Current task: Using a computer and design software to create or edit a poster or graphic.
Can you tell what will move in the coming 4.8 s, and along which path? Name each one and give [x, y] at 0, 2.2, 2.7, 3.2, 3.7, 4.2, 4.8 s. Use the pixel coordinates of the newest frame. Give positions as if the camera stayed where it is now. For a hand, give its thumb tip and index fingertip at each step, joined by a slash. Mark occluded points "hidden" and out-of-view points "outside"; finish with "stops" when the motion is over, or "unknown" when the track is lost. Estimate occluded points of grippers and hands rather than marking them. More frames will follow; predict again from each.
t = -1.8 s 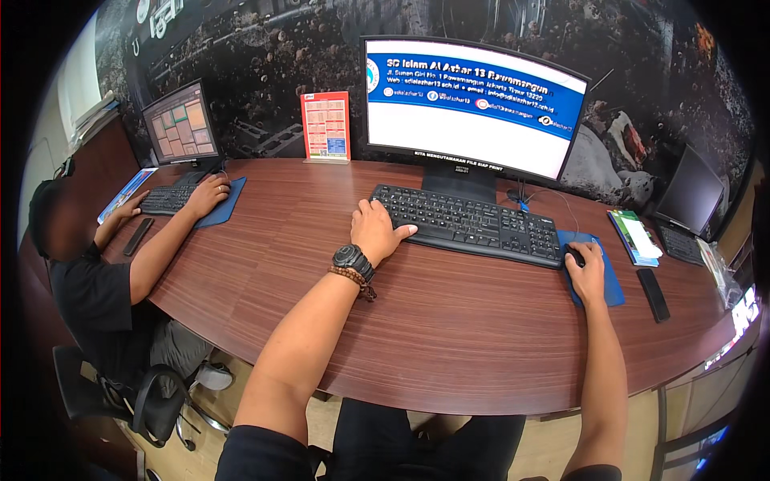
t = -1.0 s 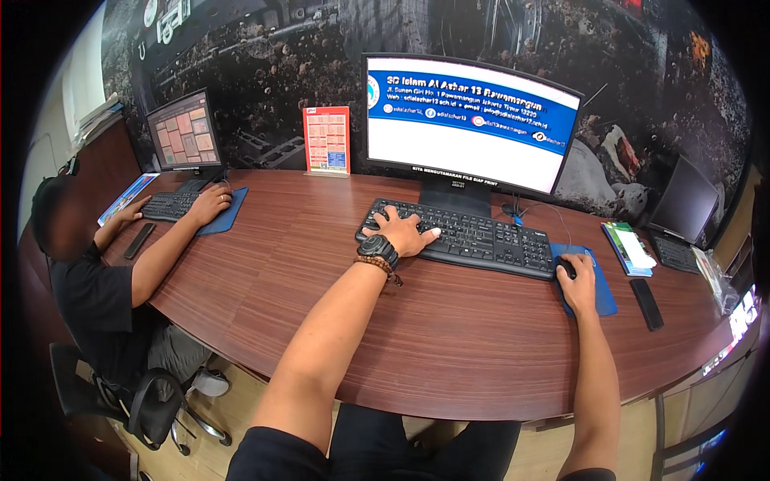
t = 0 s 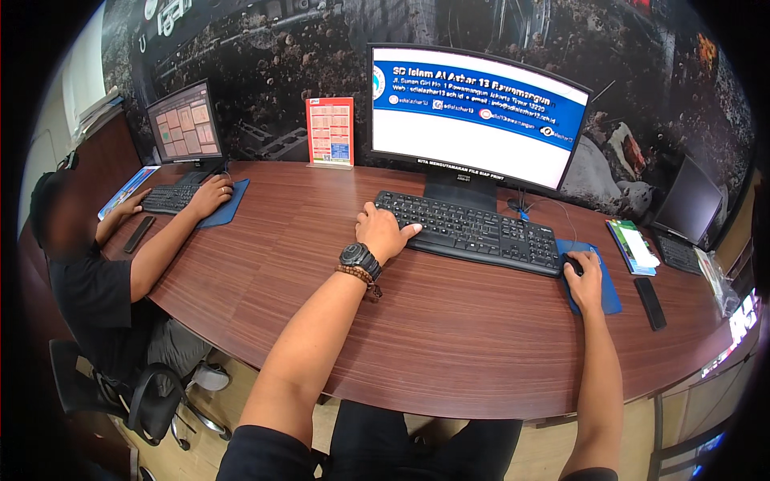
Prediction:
right hand: [569, 266]/[572, 256] [530, 254]/[529, 247] [568, 265]/[572, 254] stops

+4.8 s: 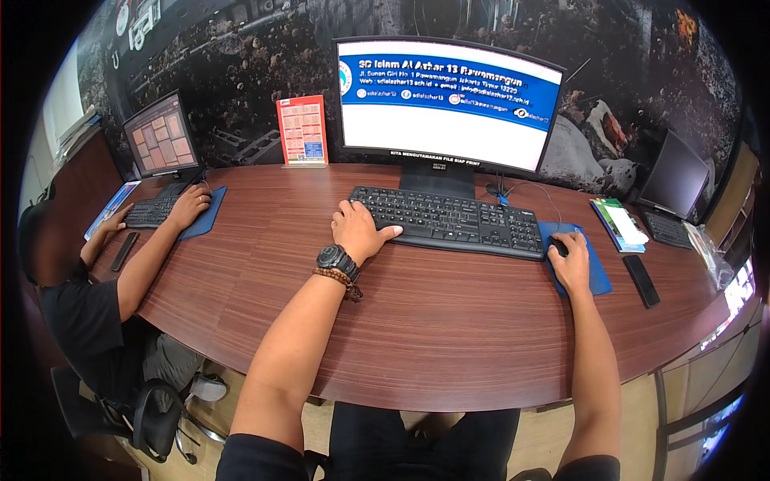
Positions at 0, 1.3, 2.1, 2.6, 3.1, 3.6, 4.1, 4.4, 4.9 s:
left hand: [398, 231]/[354, 212] [393, 234]/[359, 221] [393, 232]/[358, 221] [391, 233]/[352, 212] [390, 233]/[352, 214] [390, 233]/[351, 212] [390, 234]/[351, 213] [391, 234]/[351, 213] [375, 218]/[362, 214]

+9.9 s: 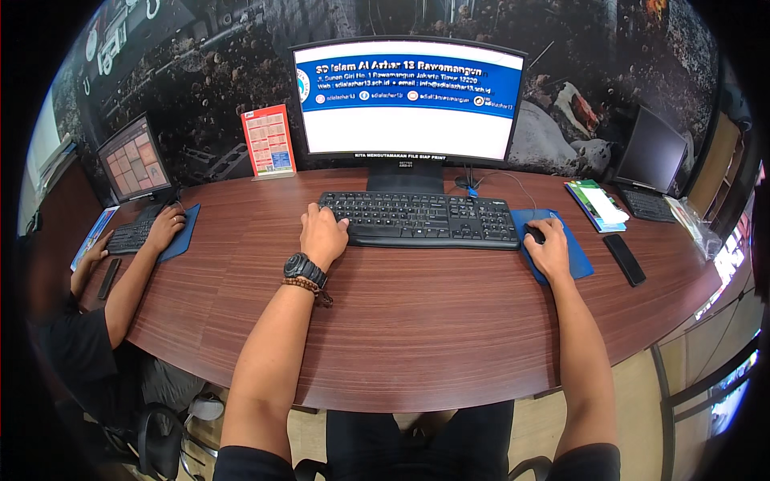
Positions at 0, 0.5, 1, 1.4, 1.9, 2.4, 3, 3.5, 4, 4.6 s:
left hand: [344, 223]/[329, 221] [386, 220]/[362, 211] [357, 221]/[320, 222] [365, 235]/[326, 228] [365, 235]/[326, 229] [365, 235]/[326, 229] [364, 234]/[326, 226] [351, 227]/[323, 217] [353, 226]/[324, 218] [366, 231]/[324, 219]

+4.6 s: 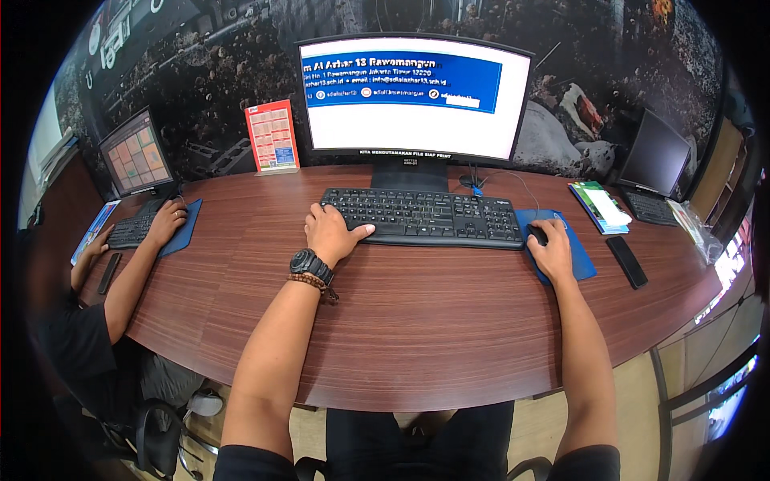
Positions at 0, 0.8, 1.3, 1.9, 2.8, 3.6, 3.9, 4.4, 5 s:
left hand: [371, 229]/[328, 216] [372, 232]/[326, 218] [372, 232]/[327, 219] [390, 225]/[356, 207] [367, 222]/[328, 223] [367, 222]/[328, 224] [368, 221]/[328, 223] [368, 222]/[328, 224] [359, 223]/[329, 214]

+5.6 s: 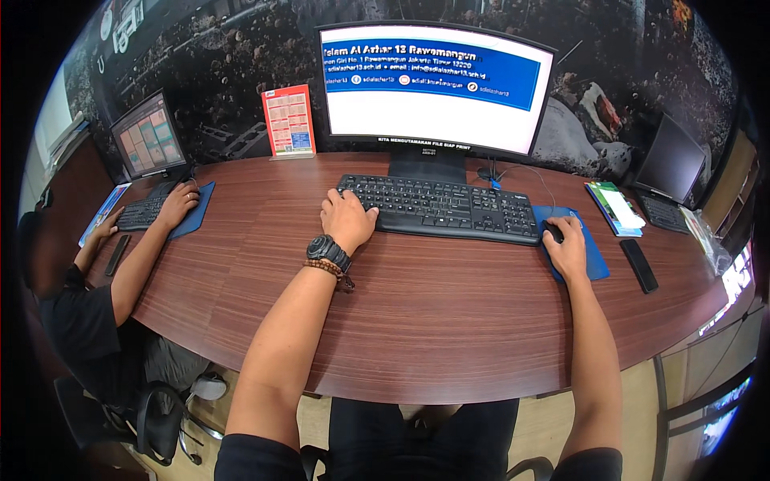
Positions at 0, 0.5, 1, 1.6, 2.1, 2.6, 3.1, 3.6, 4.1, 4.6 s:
left hand: [373, 211]/[345, 199] [376, 208]/[345, 199] [377, 207]/[343, 201] [377, 206]/[340, 203] [380, 208]/[343, 204] [408, 209]/[379, 196] [381, 205]/[342, 210] stops

